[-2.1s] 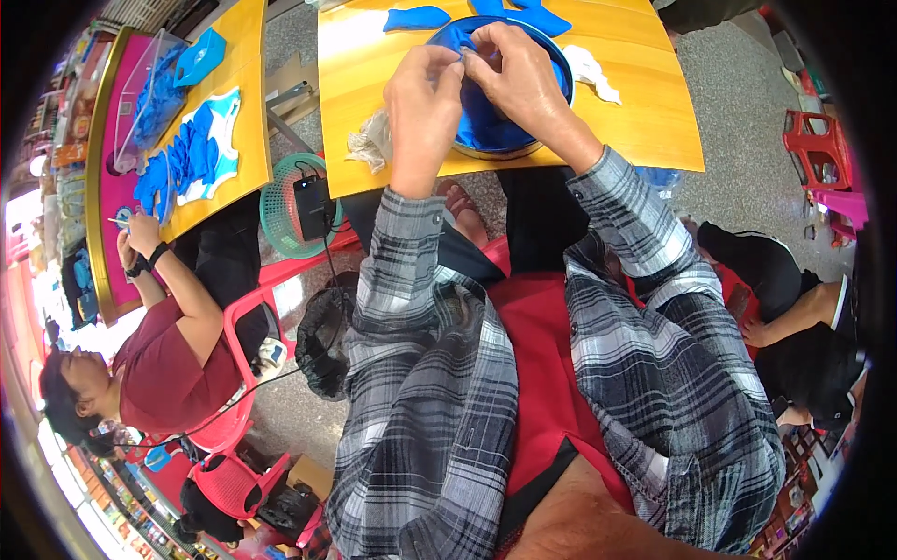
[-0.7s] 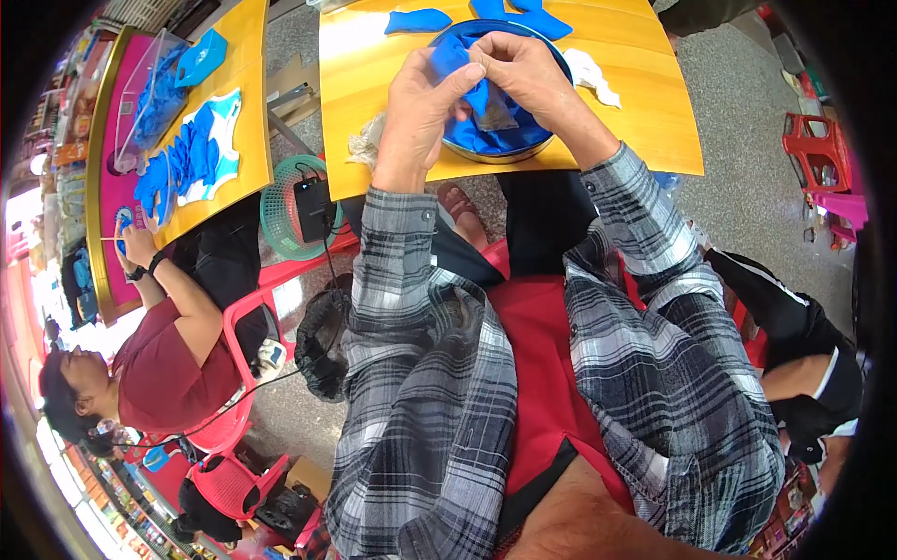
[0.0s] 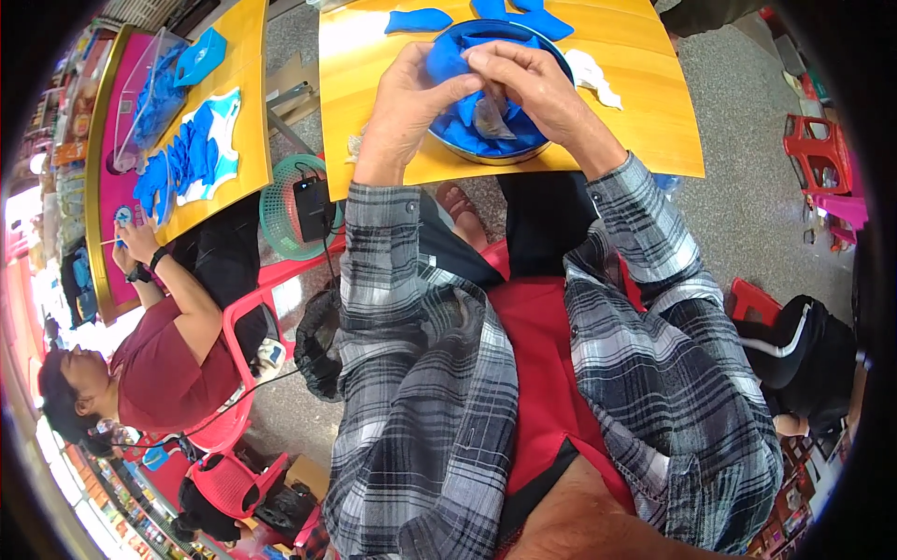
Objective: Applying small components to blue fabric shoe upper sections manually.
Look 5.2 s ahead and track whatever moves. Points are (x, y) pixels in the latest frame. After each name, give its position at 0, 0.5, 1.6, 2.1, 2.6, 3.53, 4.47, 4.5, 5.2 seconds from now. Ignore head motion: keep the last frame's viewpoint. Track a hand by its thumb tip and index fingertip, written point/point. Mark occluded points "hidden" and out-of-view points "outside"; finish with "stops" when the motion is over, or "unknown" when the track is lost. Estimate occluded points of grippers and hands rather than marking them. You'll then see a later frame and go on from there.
blue fabric shoe upper piece: (450, 62) (446, 60) (469, 62) (474, 62) (458, 47) (448, 58) (416, 52) (417, 50) (448, 51)
small clear plastic bag of components: (491, 115) (493, 121) (469, 117) (482, 118) (494, 98) (481, 113) (460, 86) (466, 85) (478, 106)
left hand: (478, 81)/(455, 52) (479, 80)/(447, 59) (449, 64)/(440, 54) (432, 59)/(439, 58) (458, 67)/(451, 55) (443, 80)/(459, 61) (434, 55)/(446, 56) (434, 54)/(446, 54) (442, 61)/(448, 62)
right hand: (478, 63)/(462, 65) (458, 77)/(450, 73) (484, 46)/(463, 48) (483, 47)/(463, 57) (468, 47)/(456, 53) (454, 66)/(454, 57) (467, 67)/(470, 65) (466, 69)/(470, 65) (458, 66)/(466, 63)

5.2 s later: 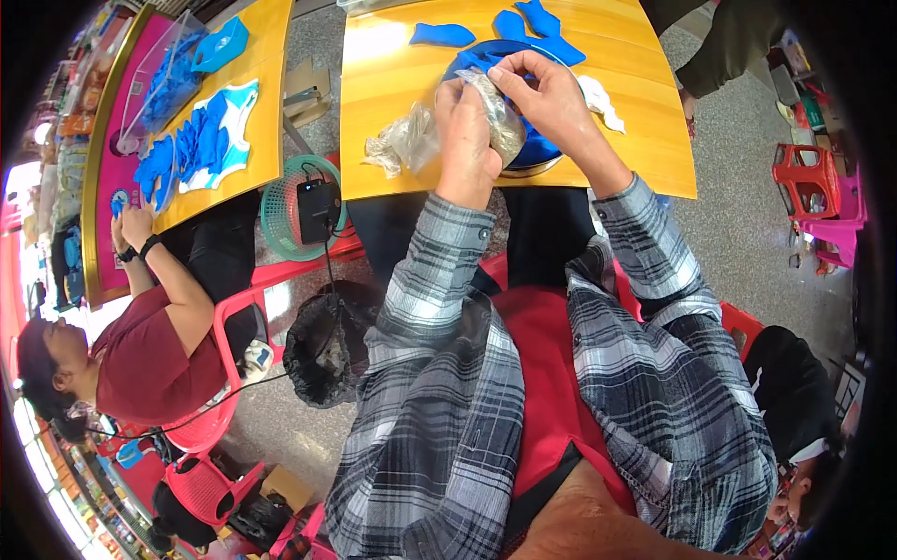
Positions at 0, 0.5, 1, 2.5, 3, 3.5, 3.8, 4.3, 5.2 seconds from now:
blue fabric shoe upper piece: (478, 64) (489, 67) (496, 65) (505, 64) (494, 60) (496, 62) (497, 64) (496, 67) (502, 72)
small clear plastic bag of components: (500, 119) (510, 126) (512, 136) (526, 124) (518, 119) (523, 128) stops
left hand: (471, 73)/(475, 75) (477, 73)/(485, 79) (481, 67)/(485, 79) (509, 87)/(500, 77) (503, 75)/(491, 79) (494, 71)/(490, 83) (503, 85)/(495, 98) (489, 78)/(474, 68) (501, 94)/(492, 91)
right hand: (488, 79)/(493, 78) (502, 84)/(503, 77) (494, 89)/(505, 78) (521, 80)/(527, 72) (515, 80)/(514, 70) (505, 79)/(504, 77) (510, 71)/(514, 79) (502, 78)/(509, 96) (504, 82)/(513, 84)

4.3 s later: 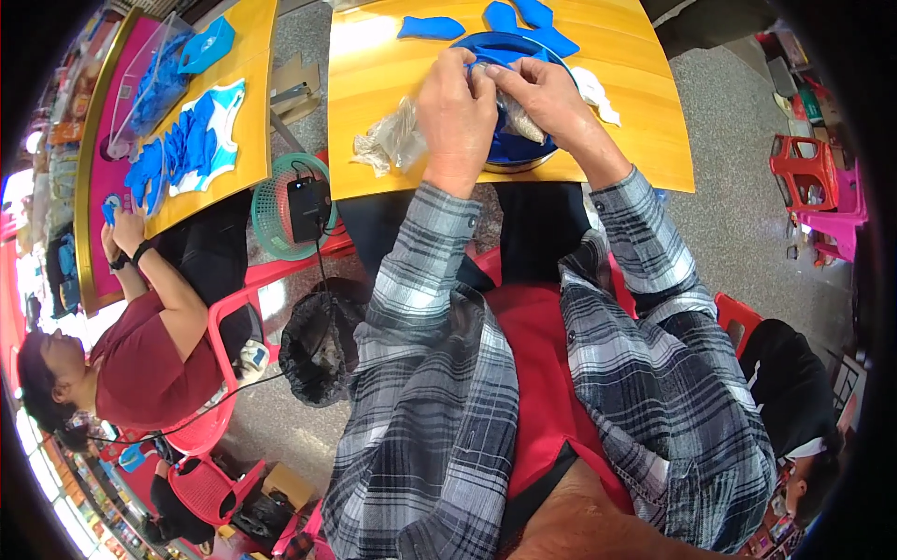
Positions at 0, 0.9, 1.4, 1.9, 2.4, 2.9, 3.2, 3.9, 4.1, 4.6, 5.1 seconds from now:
blue fabric shoe upper piece: (488, 59) (494, 64) (487, 61) (469, 58) (489, 61) (506, 65) (506, 68) (496, 71) (485, 65) (498, 65) (507, 65)
small clear plastic bag of components: (520, 120) (516, 119) (520, 108) (501, 95) (519, 102) (547, 111) (551, 89) (547, 101) (531, 102) (546, 103) (544, 106)
left hand: (480, 70)/(464, 60) (493, 86)/(484, 84) (497, 72)/(474, 58) (477, 65)/(474, 70) (485, 71)/(474, 75) (500, 84)/(502, 78) (512, 93)/(517, 85) (520, 95)/(501, 75) (503, 83)/(495, 74) (485, 79)/(473, 66) (501, 83)/(492, 78)
right hand: (494, 70)/(501, 88) (496, 73)/(505, 75) (503, 65)/(498, 66) (510, 85)/(503, 76) (520, 83)/(524, 74) (528, 83)/(532, 86) (532, 77)/(540, 66) (520, 69)/(512, 75) (517, 96)/(513, 76) (532, 80)/(534, 81) (521, 75)/(523, 73)

